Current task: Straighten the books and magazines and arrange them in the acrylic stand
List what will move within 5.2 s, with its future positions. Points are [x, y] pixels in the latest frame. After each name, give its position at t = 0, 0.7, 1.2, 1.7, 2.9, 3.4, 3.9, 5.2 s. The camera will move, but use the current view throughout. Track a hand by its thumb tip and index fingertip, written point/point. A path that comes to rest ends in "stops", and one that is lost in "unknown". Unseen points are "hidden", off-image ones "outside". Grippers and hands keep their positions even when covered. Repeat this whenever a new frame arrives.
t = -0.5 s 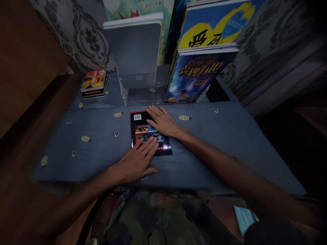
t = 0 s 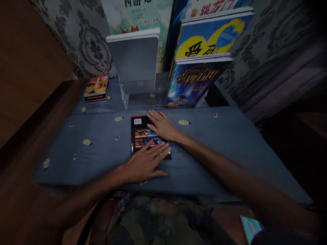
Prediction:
red folk culture magazine with black back cover: [150, 137] [154, 169] [152, 161] [153, 128] [139, 58] [142, 58] [139, 65] [137, 70]
left hand: [168, 175]/[170, 149] [145, 205]/[149, 166] [132, 166]/[141, 145] [134, 131]/[137, 125] [119, 68]/[118, 66] [120, 75]/[120, 75] [121, 76]/[121, 73] [120, 56]/[108, 39]

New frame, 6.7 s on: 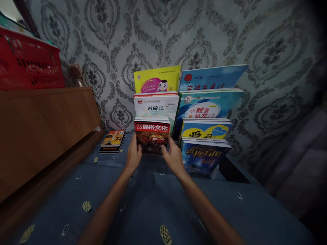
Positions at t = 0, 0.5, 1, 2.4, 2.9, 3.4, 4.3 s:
orange and yellow storybook: [113, 139] [113, 139] [113, 139] [113, 140] [113, 140] [121, 156] [151, 215]
left hand: [139, 144]/[137, 131] [138, 140]/[138, 130] [137, 135]/[139, 130] [120, 146]/[118, 143] [122, 145]/[121, 142] unknown
right hand: [163, 145]/[163, 134] [162, 145]/[164, 134] [162, 145]/[164, 135] [158, 200]/[152, 182] [158, 200]/[150, 185] [156, 199]/[149, 187] [161, 198]/[157, 184]

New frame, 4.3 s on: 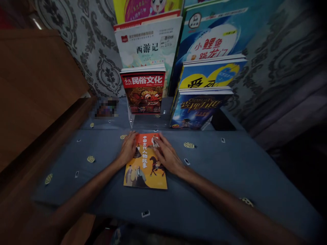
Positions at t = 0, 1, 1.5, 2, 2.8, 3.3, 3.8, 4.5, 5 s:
orange and yellow storybook: [146, 159] [154, 159] stops
left hand: [134, 140]/[139, 134] [136, 138]/[142, 133] [139, 138]/[143, 134] [153, 151]/[153, 136] [164, 167]/[175, 159] [165, 201]/[182, 194] [162, 195]/[178, 185] [139, 165]/[146, 150] [142, 202]/[152, 182]
right hand: [155, 148]/[152, 139] [141, 149]/[140, 138] [162, 148]/[159, 137] [171, 139]/[166, 129] [170, 140]/[164, 131] [168, 142]/[163, 133] [166, 145]/[161, 136] [165, 147]/[160, 138] [165, 147]/[160, 139]

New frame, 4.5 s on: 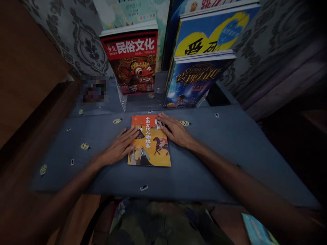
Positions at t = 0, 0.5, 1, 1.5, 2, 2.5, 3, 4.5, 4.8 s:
orange and yellow storybook: [149, 139] [149, 140] [151, 139] [152, 162] [149, 176] [137, 131] [145, 131] stops
left hand: [134, 146]/[140, 131] [140, 179]/[148, 160] [163, 182]/[165, 159] [155, 203]/[163, 188] [140, 199]/[151, 185] [110, 134]/[113, 129] [132, 123]/[126, 121] [153, 132]/[155, 120] [149, 132]/[152, 120]
right hand: [160, 126]/[154, 118] [160, 126]/[154, 119] [159, 123]/[152, 117] [166, 149]/[158, 136] [178, 181]/[171, 157] [166, 131]/[165, 127] [160, 117]/[161, 121] [153, 126]/[152, 115] [146, 131]/[148, 116]

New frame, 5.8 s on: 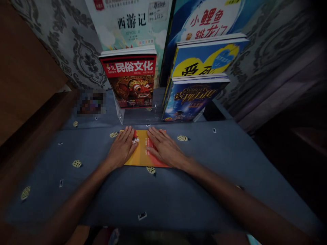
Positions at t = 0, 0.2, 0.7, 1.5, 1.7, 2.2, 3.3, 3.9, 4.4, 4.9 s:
orange and yellow storybook: [144, 147] [144, 148] [144, 163] stops
left hand: [137, 142]/[134, 131] [137, 143]/[135, 131] [149, 145]/[155, 137] [128, 144]/[130, 136] [128, 144]/[131, 138] [146, 159]/[145, 140] [157, 198]/[160, 180] [157, 191]/[161, 177] [158, 193]/[161, 177] [144, 177]/[149, 161]
right hand: [146, 148]/[144, 133] [150, 144]/[150, 131] [159, 187]/[158, 170] [133, 150]/[130, 139] [147, 144]/[144, 134] [153, 140]/[146, 130] [156, 140]/[149, 133] [162, 175]/[152, 161] [162, 193]/[153, 160] [160, 192]/[150, 160]

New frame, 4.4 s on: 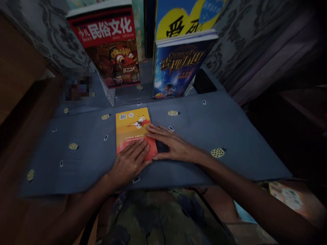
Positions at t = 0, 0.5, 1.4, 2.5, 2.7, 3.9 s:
left hand: [149, 159]/[151, 146] [136, 149]/[139, 133] [132, 137]/[129, 121] [148, 178]/[158, 154] [149, 178]/[158, 156] [125, 132]/[122, 125]
right hand: [152, 159]/[144, 133] [150, 158]/[140, 133] [142, 119]/[138, 109] [144, 118]/[140, 109] [144, 124]/[140, 116] [143, 139]/[141, 123]

